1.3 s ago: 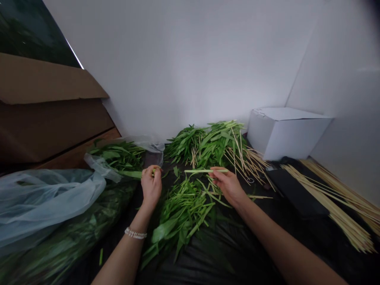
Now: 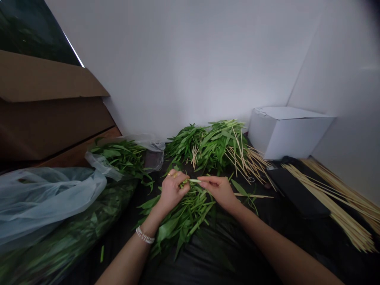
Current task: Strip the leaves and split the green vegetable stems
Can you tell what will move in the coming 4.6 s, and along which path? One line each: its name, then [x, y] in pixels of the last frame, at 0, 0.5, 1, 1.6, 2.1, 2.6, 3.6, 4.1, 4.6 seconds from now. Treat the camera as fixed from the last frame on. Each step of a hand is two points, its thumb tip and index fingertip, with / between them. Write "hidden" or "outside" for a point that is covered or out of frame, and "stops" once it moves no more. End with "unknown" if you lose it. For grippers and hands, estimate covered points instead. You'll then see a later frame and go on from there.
pale green vegetable stem: [196, 181] [213, 171] hidden hidden hidden hidden hidden hidden hidden
bunch of green stem pieces: [211, 195] [211, 195] [211, 195] [223, 188] [224, 187] [213, 180] [166, 173] hidden hidden
left hand: [187, 181]/[190, 182] [145, 163]/[147, 159] [182, 179]/[183, 173] [208, 180]/[206, 180] [216, 176]/[211, 169] [213, 179]/[209, 169] [158, 166]/[165, 146] unknown
right hand: [200, 184]/[198, 180] [217, 171]/[213, 170] [221, 175]/[217, 171] [231, 179]/[227, 178] [222, 179]/[215, 175] [219, 182]/[211, 173] [218, 190]/[215, 190] [221, 185]/[218, 187] [220, 184]/[217, 187]

